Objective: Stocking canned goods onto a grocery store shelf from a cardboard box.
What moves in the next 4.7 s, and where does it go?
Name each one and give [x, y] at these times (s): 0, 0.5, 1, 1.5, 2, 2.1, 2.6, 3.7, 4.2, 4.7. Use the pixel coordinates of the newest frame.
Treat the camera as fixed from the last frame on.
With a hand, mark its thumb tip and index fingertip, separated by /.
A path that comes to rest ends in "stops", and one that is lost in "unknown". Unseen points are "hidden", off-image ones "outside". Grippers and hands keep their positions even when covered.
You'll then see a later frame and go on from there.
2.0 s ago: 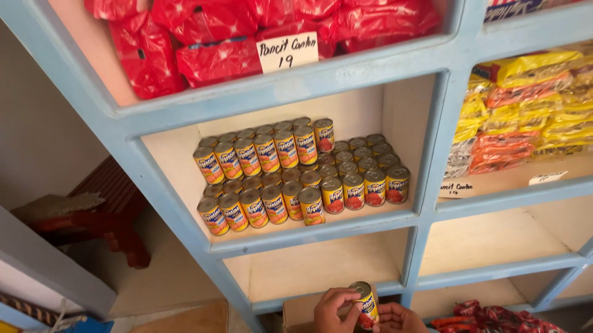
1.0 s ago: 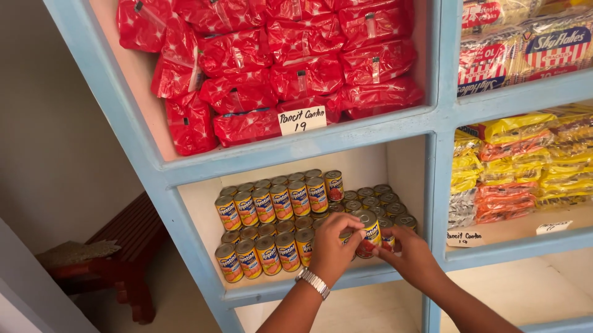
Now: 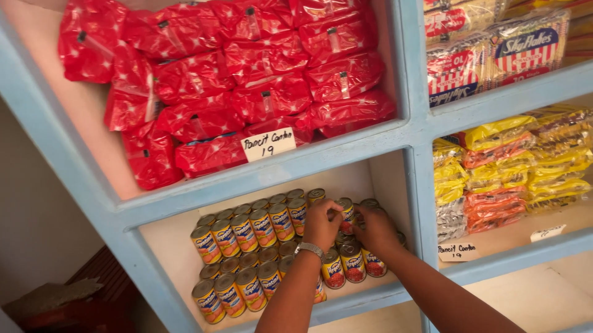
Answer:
yellow Argentina corned beef can: [346, 216] [346, 206] [343, 204] [338, 201] [337, 201] [337, 200] [346, 207] stops
left hand: [343, 213]/[340, 210] [340, 202]/[342, 199] [338, 200]/[339, 198] [332, 195]/[334, 195] [331, 194]/[333, 194] [329, 196]/[335, 191] [351, 277]/[369, 262] outside outside outside
right hand: [352, 228]/[354, 207] [354, 216]/[358, 203] [351, 214]/[354, 207] [353, 212]/[347, 208] [353, 217]/[346, 207] [353, 217]/[347, 206] [353, 206]/[345, 199] outside outside outside

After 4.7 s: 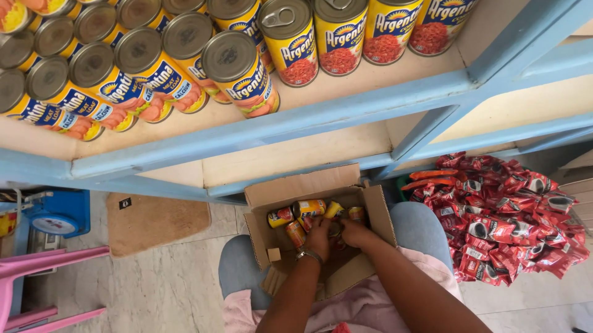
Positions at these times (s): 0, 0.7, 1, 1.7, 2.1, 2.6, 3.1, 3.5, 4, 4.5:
yellow Argentina corned beef can: hidden [323, 230] [320, 230] [312, 235] [320, 238] [334, 235] [356, 209] [396, 150] [432, 42] outside
left hand: [335, 237]/[333, 218] [311, 223]/[309, 229] [308, 222]/[304, 230] [304, 239]/[302, 235] [312, 240]/[309, 238] [333, 236]/[327, 235] [349, 221]/[345, 216] [409, 193]/[405, 174] [456, 55]/[441, 36] outside
right hand: [341, 235]/[336, 228] [333, 231]/[332, 219] [331, 229]/[331, 225] [324, 241]/[322, 234] [335, 246]/[333, 240] unknown

